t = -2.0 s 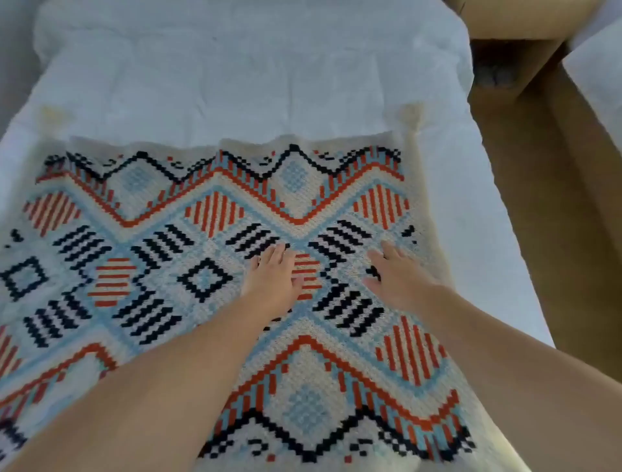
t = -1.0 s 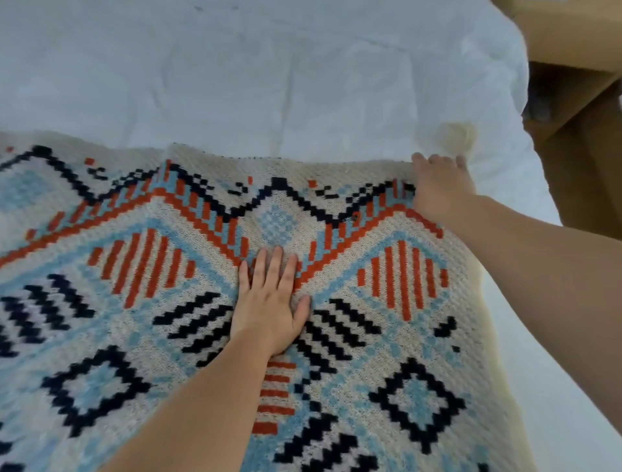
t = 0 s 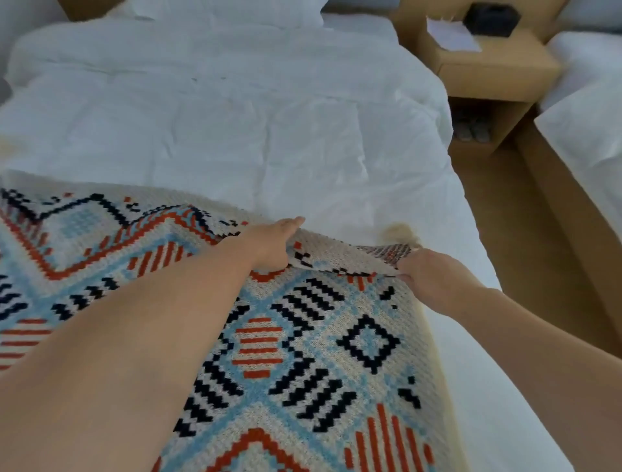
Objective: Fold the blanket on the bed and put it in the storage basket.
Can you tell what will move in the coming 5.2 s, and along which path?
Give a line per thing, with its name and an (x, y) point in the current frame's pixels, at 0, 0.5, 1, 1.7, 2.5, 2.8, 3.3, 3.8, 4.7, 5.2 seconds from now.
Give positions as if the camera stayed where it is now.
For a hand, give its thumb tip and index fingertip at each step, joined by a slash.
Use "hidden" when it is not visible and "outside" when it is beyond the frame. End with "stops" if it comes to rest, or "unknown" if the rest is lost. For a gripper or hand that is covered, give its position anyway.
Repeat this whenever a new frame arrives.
patterned knit blanket with tassels: (233, 336) (177, 357) (144, 331) (163, 402) (182, 392) (162, 395) (178, 394) (178, 394) (178, 394) (80, 416)
left hand: (275, 255)/(304, 216) (226, 270)/(212, 282) (192, 360)/(163, 389) outside outside outside outside outside outside outside
right hand: (411, 271)/(410, 283) (419, 296)/(423, 304) (490, 376)/(475, 371) outside outside outside outside outside (7, 263)/(33, 252) outside

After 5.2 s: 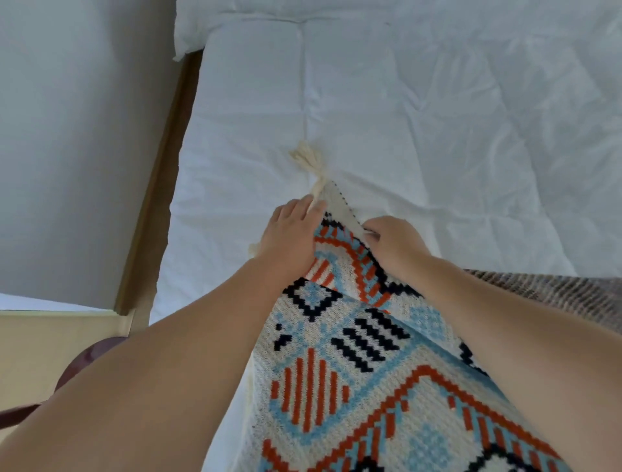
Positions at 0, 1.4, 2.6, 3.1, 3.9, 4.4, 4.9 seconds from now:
patterned knit blanket with tassels: (408, 350) (512, 382) (479, 345) (480, 358) (480, 358) (480, 358) (495, 363)
left hand: (309, 233)/(323, 194) outside outside (457, 466)/(432, 416) outside/(571, 418) outside outside
right hand: (372, 230)/(365, 238) outside outside outside/(533, 429) outside outside outside

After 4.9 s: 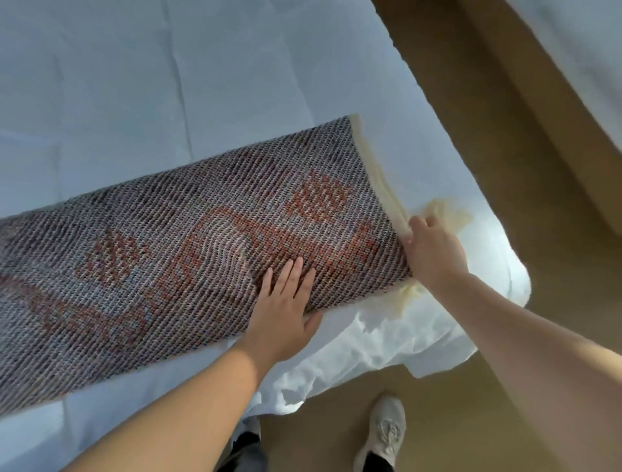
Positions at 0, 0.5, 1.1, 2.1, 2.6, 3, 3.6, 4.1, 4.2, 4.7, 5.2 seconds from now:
patterned knit blanket with tassels: (155, 268) (148, 274) (164, 269) (149, 266) (47, 272) outside outside outside outside outside outside
left hand: (321, 306)/(307, 269) (331, 304)/(318, 264) (401, 268)/(400, 237) (388, 241)/(366, 210) (163, 409)/(176, 291) outside unknown
right hand: (406, 233)/(414, 230) (410, 229)/(413, 239) (400, 181)/(408, 173) (351, 76)/(343, 72) outside outside outside outside outside outside outside

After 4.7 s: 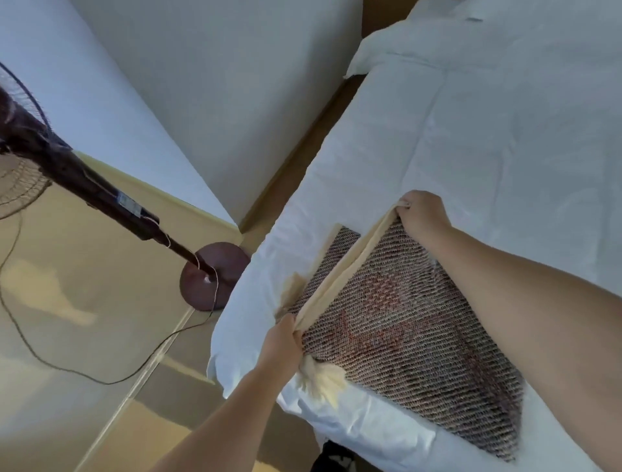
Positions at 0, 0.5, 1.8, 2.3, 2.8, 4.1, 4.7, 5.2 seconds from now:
patterned knit blanket with tassels: (403, 336) (373, 330) (383, 315) (383, 315) (383, 315) (364, 313) (350, 311) (349, 302)
left hand: (294, 327)/(298, 321) (277, 329)/(282, 307) (446, 365)/(436, 333) (459, 363)/(456, 333) (504, 418)/(494, 380) (345, 346)/(355, 319) (298, 310)/(299, 295) (335, 299)/(333, 271)
right hand: (405, 206)/(397, 214) (348, 221)/(345, 224) (485, 321)/(509, 302) (467, 408)/(490, 389) (522, 332)/(534, 317) (385, 237)/(393, 234) (328, 234)/(335, 232) (386, 273)/(411, 256)

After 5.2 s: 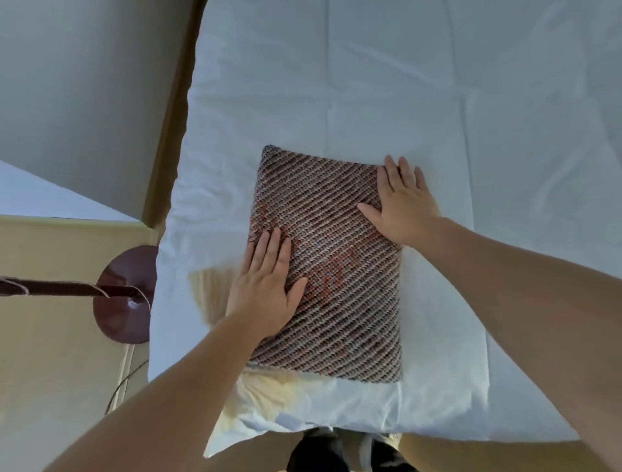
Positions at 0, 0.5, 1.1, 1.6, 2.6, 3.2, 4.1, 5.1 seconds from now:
patterned knit blanket with tassels: (326, 265) (326, 265) (321, 268) (577, 362) hidden hidden hidden hidden
left hand: (304, 273)/(283, 232) (299, 256)/(279, 217) (276, 229)/(266, 235) outside/(565, 237) unknown
right hand: (359, 202)/(382, 164) (337, 330)/(369, 298) (369, 247)/(381, 241) outside unknown

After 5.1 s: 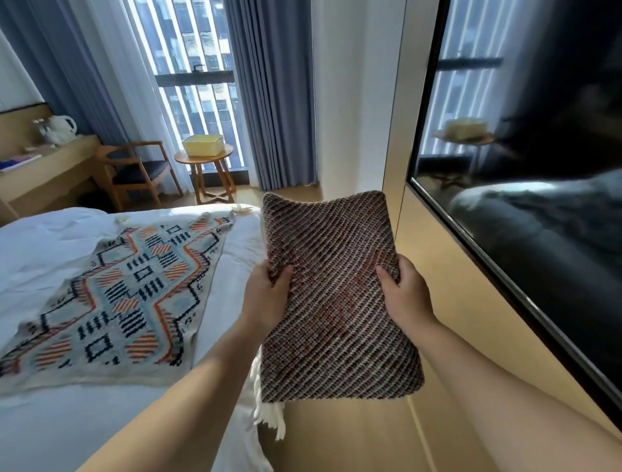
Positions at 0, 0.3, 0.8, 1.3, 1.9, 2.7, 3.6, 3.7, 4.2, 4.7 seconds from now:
patterned knit blanket with tassels: (335, 297) (344, 240) (328, 192) (299, 158) (303, 139) (280, 116) (256, 109) (254, 108) (242, 110) (221, 104)
left hand: (290, 262)/(291, 259) (308, 217)/(306, 215) (300, 176)/(295, 178) (278, 145)/(278, 146) (287, 127)/(285, 129) (267, 107)/(265, 107) (245, 101)/(243, 100) (243, 101)/(241, 101) (231, 106)/(229, 106) (212, 101)/(210, 101)
right hand: (379, 262)/(378, 256) (373, 216)/(372, 213) (349, 170)/(349, 167) (317, 143)/(318, 142) (316, 127)/(316, 127) (288, 105)/(288, 104) (261, 103)/(261, 101) (259, 102)/(257, 100) (247, 104)/(244, 103) (227, 99)/(225, 98)

